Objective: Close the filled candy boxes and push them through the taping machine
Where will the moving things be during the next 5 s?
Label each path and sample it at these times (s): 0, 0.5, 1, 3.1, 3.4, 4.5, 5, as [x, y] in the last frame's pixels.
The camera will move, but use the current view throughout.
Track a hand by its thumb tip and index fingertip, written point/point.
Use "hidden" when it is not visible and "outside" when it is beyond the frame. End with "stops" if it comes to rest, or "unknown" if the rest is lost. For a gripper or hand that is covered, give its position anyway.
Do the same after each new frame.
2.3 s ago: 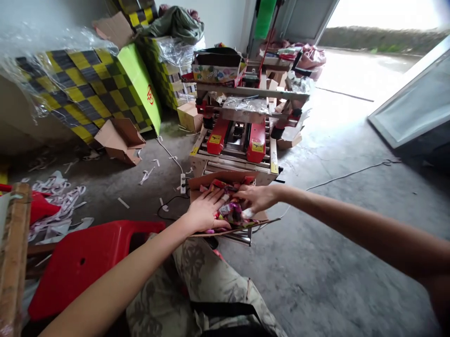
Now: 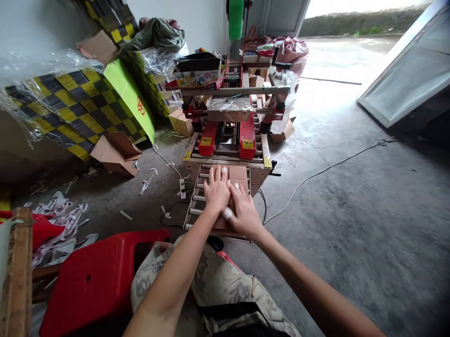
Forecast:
cardboard candy box: [229, 197] [223, 162] hidden hidden hidden hidden hidden
left hand: [229, 180]/[226, 167] [197, 192]/[198, 185] outside unknown
right hand: [228, 208]/[232, 184] [222, 180]/[222, 164] unknown

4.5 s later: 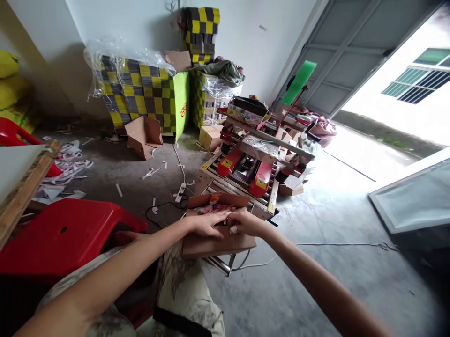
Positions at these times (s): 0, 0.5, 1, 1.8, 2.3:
left hand: [223, 238]/[231, 212] [234, 226]/[223, 204] unknown
right hand: [232, 229]/[231, 226] [227, 216]/[231, 203] [223, 222]/[219, 205] [229, 225]/[230, 209] [240, 209]/[235, 213]

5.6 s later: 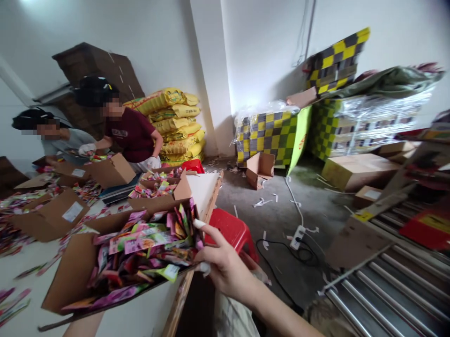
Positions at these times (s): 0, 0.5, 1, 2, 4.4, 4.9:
cardboard candy box: [127, 257] outside outside outside hidden outside
right hand: [201, 264]/[190, 270] outside unknown

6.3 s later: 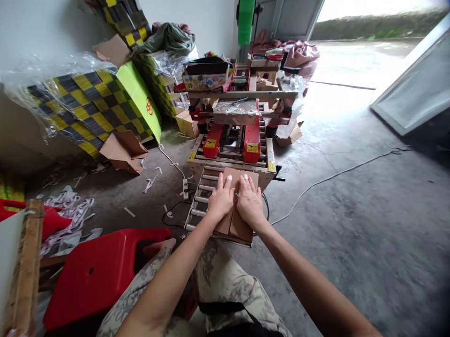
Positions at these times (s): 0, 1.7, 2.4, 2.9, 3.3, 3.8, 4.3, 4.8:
cardboard candy box: hidden outside outside [217, 210] [225, 210] [224, 205] [223, 208] [229, 210]
right hand: [241, 191]/[242, 178] [188, 260]/[182, 254] [135, 303]/[123, 334] unknown

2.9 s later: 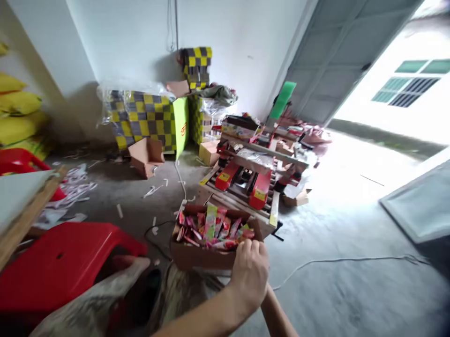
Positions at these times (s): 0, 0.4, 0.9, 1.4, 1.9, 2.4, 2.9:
cardboard candy box: [213, 239] [221, 241] [219, 236] [215, 240] [221, 245] stops
left hand: [263, 263]/[265, 253] [195, 249]/[197, 232] [209, 241]/[207, 240] [205, 249]/[206, 238] [220, 255]/[221, 244] [196, 213]/[197, 208] [220, 226]/[222, 214]

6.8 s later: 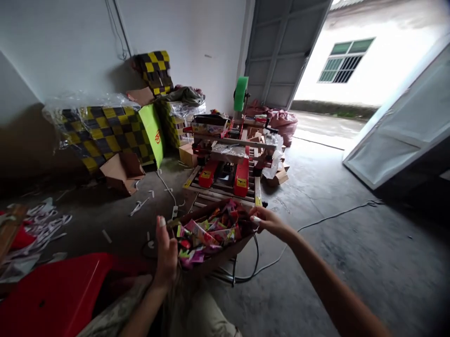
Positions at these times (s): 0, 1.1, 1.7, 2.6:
cardboard candy box: [211, 238] [201, 245] [208, 242] [211, 245]
left hand: [180, 240]/[166, 218] [216, 251]/[212, 227] [199, 263]/[192, 234] [217, 238]/[209, 220]
right hand: [248, 219]/[249, 221] [229, 235]/[225, 223] [206, 224]/[211, 207] [215, 225]/[214, 209]

